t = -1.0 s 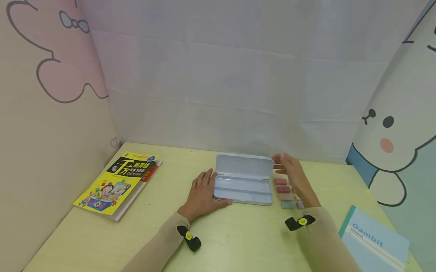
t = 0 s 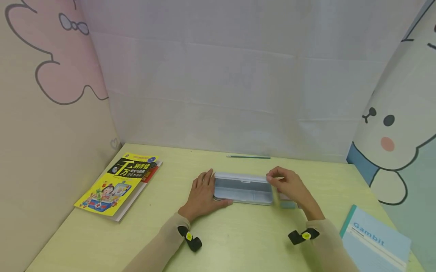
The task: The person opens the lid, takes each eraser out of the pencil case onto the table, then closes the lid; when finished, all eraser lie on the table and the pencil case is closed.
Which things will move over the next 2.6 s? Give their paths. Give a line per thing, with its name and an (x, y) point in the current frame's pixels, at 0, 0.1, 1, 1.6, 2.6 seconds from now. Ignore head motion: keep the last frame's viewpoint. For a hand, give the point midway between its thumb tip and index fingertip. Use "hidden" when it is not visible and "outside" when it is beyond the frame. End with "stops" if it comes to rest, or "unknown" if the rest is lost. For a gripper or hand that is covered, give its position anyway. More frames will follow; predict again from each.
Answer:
right hand: (266, 178) (265, 179) (262, 190) stops

